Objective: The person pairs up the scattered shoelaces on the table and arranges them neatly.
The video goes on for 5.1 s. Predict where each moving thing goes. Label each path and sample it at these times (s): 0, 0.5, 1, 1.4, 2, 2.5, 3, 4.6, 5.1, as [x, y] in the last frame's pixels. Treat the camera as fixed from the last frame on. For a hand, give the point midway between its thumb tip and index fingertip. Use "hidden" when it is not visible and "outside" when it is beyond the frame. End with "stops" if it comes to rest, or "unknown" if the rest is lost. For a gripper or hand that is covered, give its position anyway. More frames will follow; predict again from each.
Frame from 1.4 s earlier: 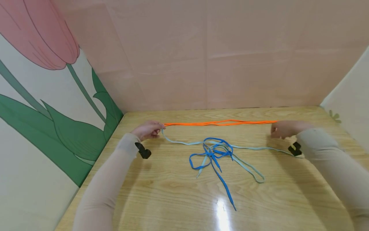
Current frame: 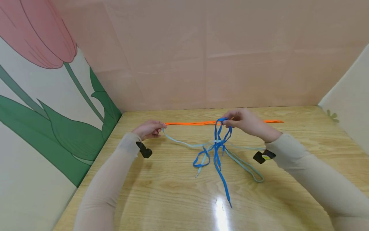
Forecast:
light blue shoelace: [221, 144] [223, 142] [213, 163] [218, 166] [219, 165] [202, 158] [218, 166] [220, 165] [220, 164]
dark blue shoelace: [214, 147] [213, 146] [210, 171] [214, 173] [213, 171] [222, 178] [222, 174] [224, 177] [224, 177]
dark blue shoelace: [219, 148] [219, 145] [223, 187] [225, 185] [225, 185] [222, 190] stops
right hand: [230, 122] [228, 127] [226, 177] [222, 154] [212, 155] [211, 166] [214, 160] [284, 149] [290, 151]

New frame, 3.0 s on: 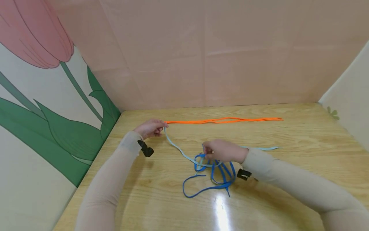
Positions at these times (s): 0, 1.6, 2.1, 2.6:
light blue shoelace: [217, 165] [219, 164] [220, 163] [223, 107]
left hand: [174, 126] [174, 125] [172, 123] [152, 102]
right hand: [213, 159] [283, 147] [289, 149] unknown

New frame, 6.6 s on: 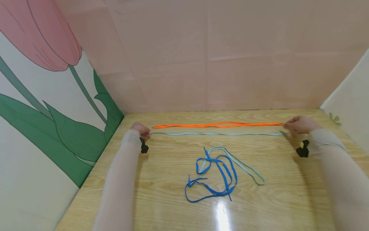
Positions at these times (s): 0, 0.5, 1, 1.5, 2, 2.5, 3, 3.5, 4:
left hand: [156, 130] [176, 124] [197, 137] [200, 143] [204, 146] [217, 162] [225, 172] [215, 165] [208, 173]
right hand: [292, 125] [265, 120] [230, 142] [221, 152] [222, 144] [233, 134] stops

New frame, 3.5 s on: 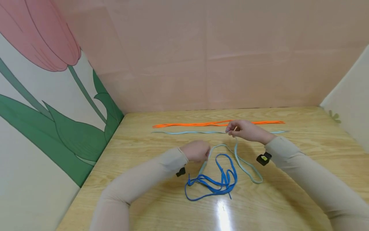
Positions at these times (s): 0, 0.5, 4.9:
light blue shoelace: [251, 174] [252, 174] [221, 135]
left hand: [215, 163] [208, 171] [158, 133]

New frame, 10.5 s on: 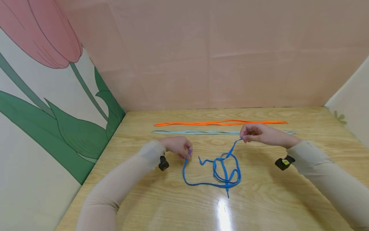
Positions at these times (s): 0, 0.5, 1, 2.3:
dark blue shoelace: [222, 178] [230, 174] [232, 170] hidden
left hand: [196, 157] [187, 147] [198, 168] unknown
right hand: [250, 138] [269, 125] [270, 125] unknown

